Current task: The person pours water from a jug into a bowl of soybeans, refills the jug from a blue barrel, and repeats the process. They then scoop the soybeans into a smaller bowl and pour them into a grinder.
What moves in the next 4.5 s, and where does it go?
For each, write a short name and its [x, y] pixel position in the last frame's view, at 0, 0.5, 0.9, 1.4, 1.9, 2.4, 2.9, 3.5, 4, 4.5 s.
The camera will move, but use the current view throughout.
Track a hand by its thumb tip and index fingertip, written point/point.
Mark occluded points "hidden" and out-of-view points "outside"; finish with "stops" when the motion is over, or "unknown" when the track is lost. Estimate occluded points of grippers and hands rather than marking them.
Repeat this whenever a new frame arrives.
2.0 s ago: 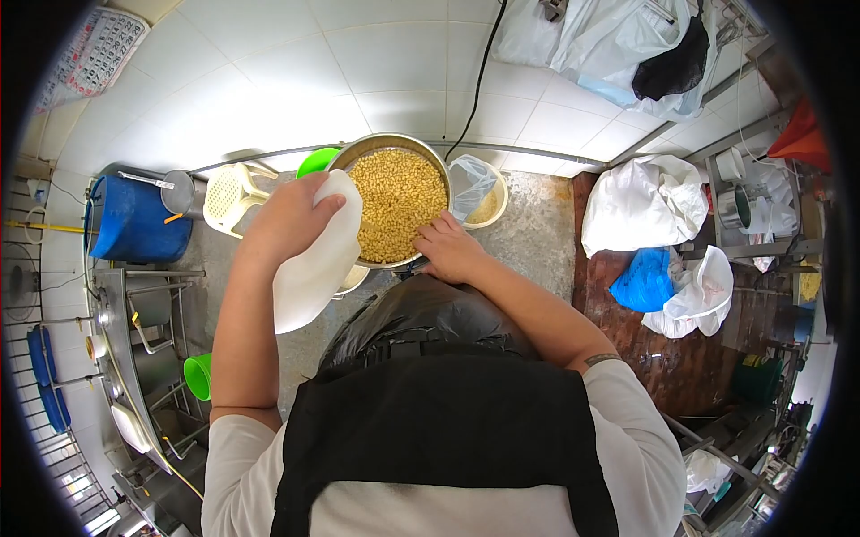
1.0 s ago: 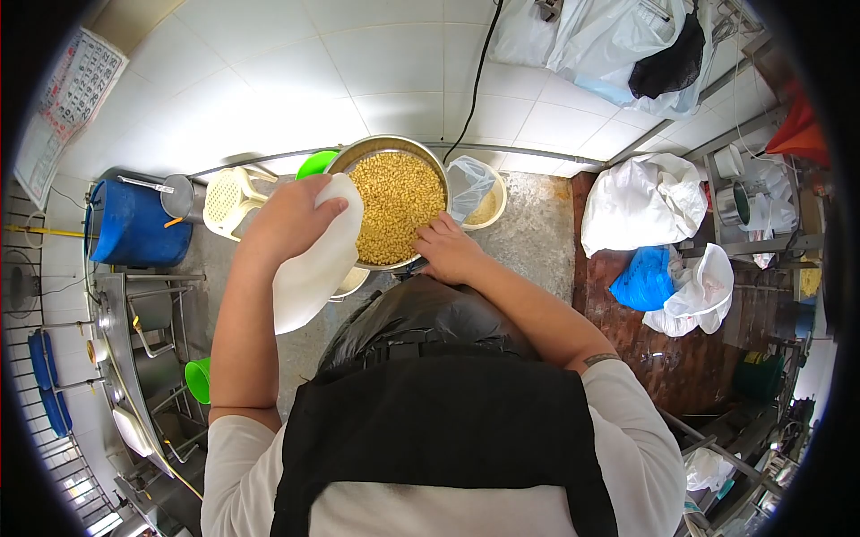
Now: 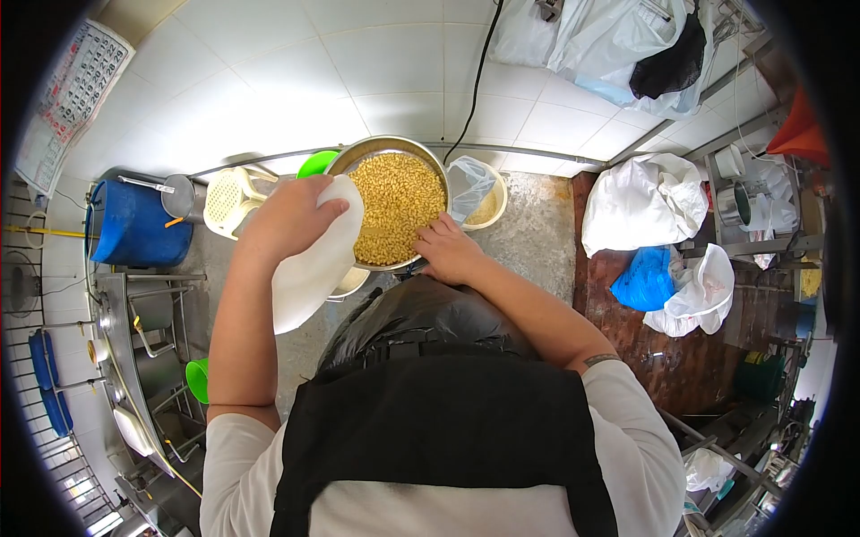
white plastic jug: [320, 255] [317, 246] [315, 224] [335, 177] [391, 219] [419, 238] [398, 226] [380, 220] [374, 216] [365, 213]
left hand: [341, 200]/[328, 186] [330, 183]/[312, 162] [306, 163]/[279, 144] [311, 165]/[287, 124] [315, 177]/[325, 171] [400, 263]/[385, 261] [410, 267]/[393, 263] stops
right hand: [426, 270]/[417, 244] [427, 270]/[418, 244] [426, 269]/[417, 243] [394, 216]/[400, 162] [392, 197]/[388, 142] [395, 205]/[389, 173] [372, 192]/[372, 162] [356, 181]/[357, 154] [350, 178]/[352, 151] [343, 177]/[343, 150]

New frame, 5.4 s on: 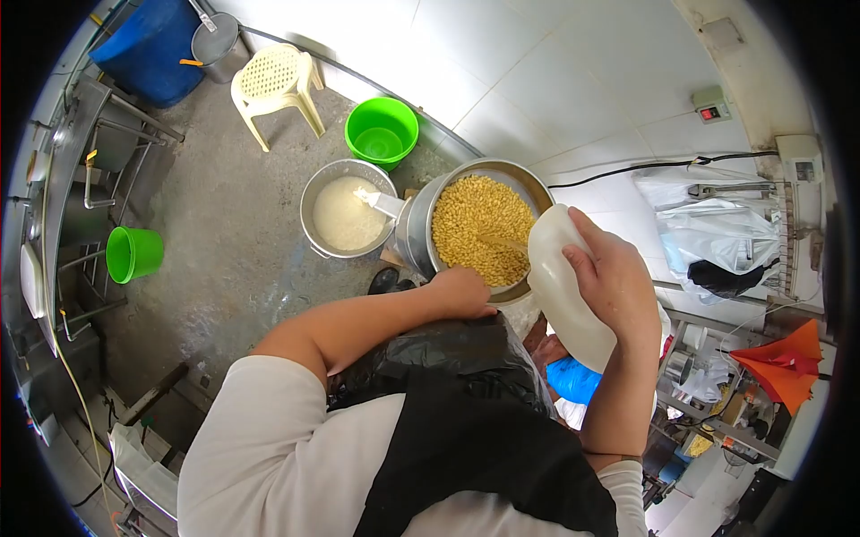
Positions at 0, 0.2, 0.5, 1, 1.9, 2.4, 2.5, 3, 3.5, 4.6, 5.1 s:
white plastic jug: [566, 290] [572, 289] [576, 289] [582, 280] [496, 449] [431, 511] [436, 523] outside outside outside outside
left hand: [491, 312]/[471, 296] [491, 313]/[472, 297] [491, 313]/[472, 296] [491, 313]/[471, 296] [491, 308]/[474, 288] [475, 407]/[466, 390] [474, 447]/[469, 432] [482, 528]/[482, 520] outside outside outside
right hand: [573, 246]/[576, 211] [579, 246]/[582, 209] [583, 246]/[587, 209] [592, 249]/[598, 213] [493, 463]/[496, 459] [429, 518]/[428, 516] [430, 532]/[430, 530] outside outside outside outside

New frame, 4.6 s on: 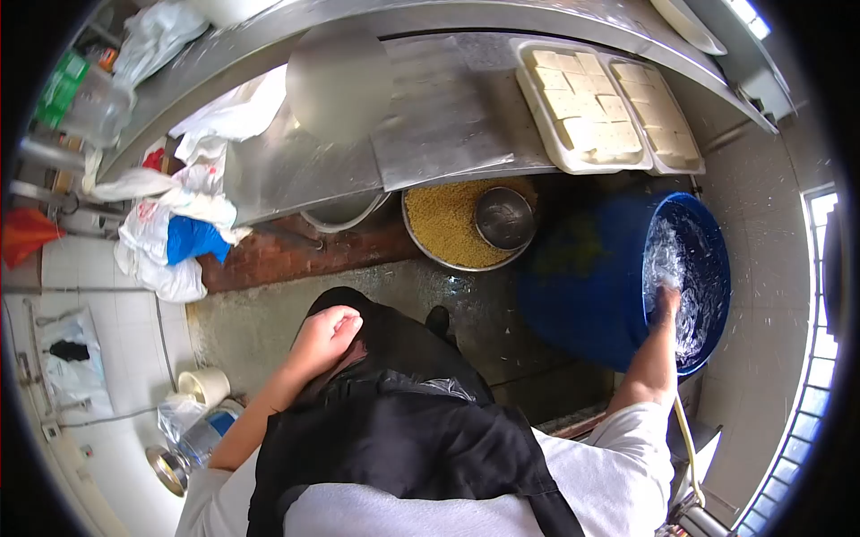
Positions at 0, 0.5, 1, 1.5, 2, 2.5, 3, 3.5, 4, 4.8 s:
white plastic jug: [664, 262] [699, 291] [356, 316] [177, 374] [165, 382] [155, 372] [124, 376] [204, 356] [305, 293] [472, 112]
left hand: [356, 319]/[355, 313] [288, 370]/[292, 367] [214, 434]/[221, 431] [194, 470]/[198, 466] [180, 475]/[185, 474] [176, 474]/[183, 474] [180, 483]/[185, 482] [197, 476]/[202, 472] [205, 423]/[210, 420] [382, 218]/[379, 176]
right hand: [660, 277]/[665, 281] [711, 302]/[719, 300] [361, 319]/[372, 301] [161, 383]/[159, 376] [146, 401]/[145, 391] [144, 402]/[141, 390] [113, 395]/[114, 391] [175, 360]/[175, 347] [274, 270]/[302, 262] [508, 212]/[515, 217]

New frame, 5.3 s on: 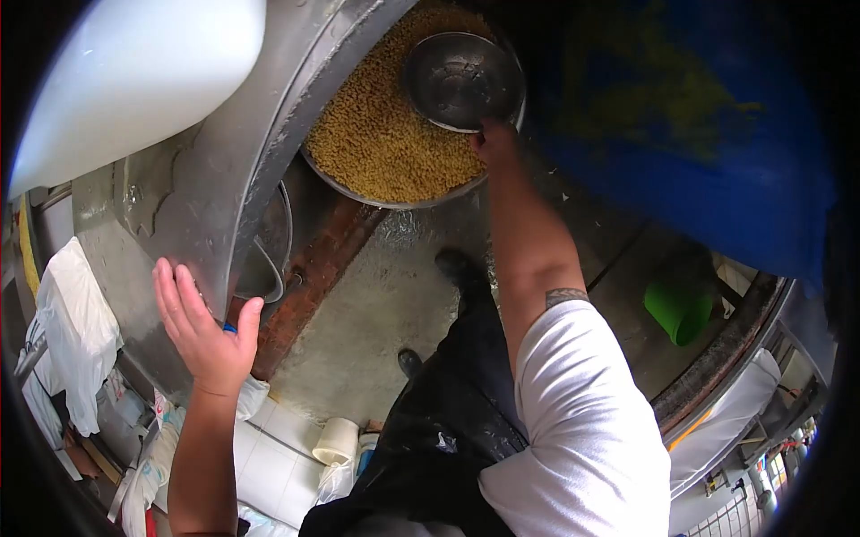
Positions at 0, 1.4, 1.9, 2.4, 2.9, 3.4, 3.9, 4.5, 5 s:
small steel bowl: [464, 82] [457, 74] [432, 76] [448, 88] [415, 372] [320, 506] outside outside [325, 511]
left hand: [246, 293]/[178, 259] [243, 295]/[180, 259] [242, 295]/[181, 260] [242, 295]/[175, 265] [354, 527]/[342, 520] outside outside outside outside
right hand: [484, 108]/[484, 111] [483, 83]/[488, 79] [465, 107]/[466, 100] [483, 133]/[482, 131] [477, 401]/[461, 364] [333, 518]/[323, 504] outside outside [329, 514]/[325, 505]

